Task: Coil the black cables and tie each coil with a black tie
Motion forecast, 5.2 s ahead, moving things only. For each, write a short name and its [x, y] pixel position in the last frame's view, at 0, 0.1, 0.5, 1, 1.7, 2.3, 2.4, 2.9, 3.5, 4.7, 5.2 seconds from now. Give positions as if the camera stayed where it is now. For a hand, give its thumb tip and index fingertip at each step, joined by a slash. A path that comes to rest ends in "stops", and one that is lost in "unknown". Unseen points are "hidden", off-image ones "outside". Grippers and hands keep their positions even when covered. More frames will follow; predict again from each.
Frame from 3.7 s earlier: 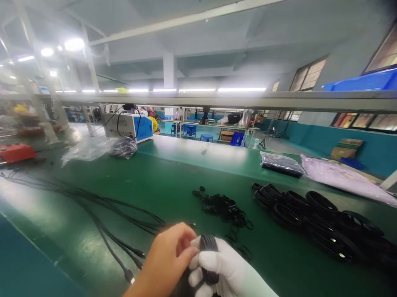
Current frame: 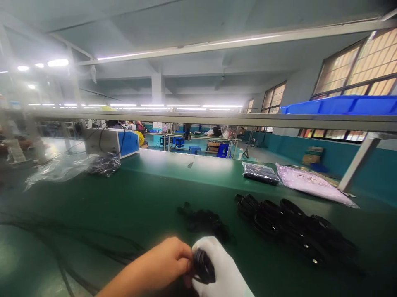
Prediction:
black cable: [203, 266] [205, 266] [216, 270] [201, 270] [193, 255] [192, 258] [193, 257] [189, 263] [191, 270] [283, 217] hidden
left hand: [188, 274]/[198, 283] [193, 282]/[199, 290] [193, 247]/[195, 240] [187, 251]/[199, 248] [188, 234]/[190, 239] [195, 262]/[192, 267] [192, 261]/[190, 269] [177, 253]/[190, 250] [179, 260]/[190, 236] unknown

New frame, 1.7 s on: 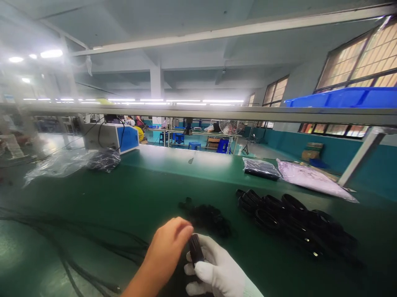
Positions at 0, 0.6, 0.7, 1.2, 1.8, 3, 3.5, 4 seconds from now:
black cable: [196, 251] [196, 254] [197, 254] [193, 259] [195, 267] [287, 212] hidden hidden
left hand: [191, 230]/[193, 235] [198, 259]/[195, 263] [196, 257]/[194, 265] [180, 249]/[193, 246] [183, 257]/[193, 233] unknown
right hand: [199, 266]/[191, 237] [198, 274]/[188, 249] [198, 274]/[187, 250] [193, 280]/[184, 247] [206, 256]/[181, 260] [285, 217]/[288, 205] unknown

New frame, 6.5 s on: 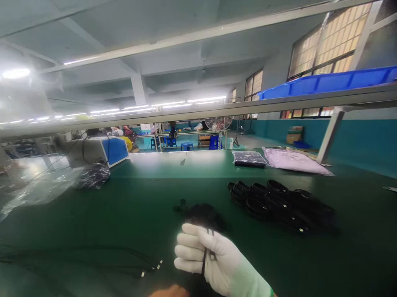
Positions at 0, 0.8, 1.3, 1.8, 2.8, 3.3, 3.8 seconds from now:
black cable: [207, 252] [201, 264] [188, 273] [195, 264] [194, 267] [196, 257] [183, 279]
right hand: [198, 233]/[196, 243] [195, 263]/[177, 256] [179, 285]/outside [194, 250]/[186, 249] [190, 251]/[184, 251] [188, 244]/[182, 237] outside

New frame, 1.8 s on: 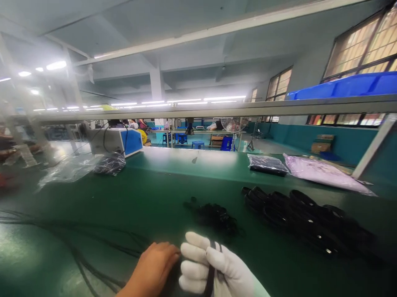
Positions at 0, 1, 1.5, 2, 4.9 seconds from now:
black cable: [212, 266] [206, 268] [209, 259] [195, 278] [196, 275]
right hand: [212, 252]/[202, 249] [206, 251]/[199, 250] [202, 244]/[195, 235] outside [190, 273]/[177, 270]

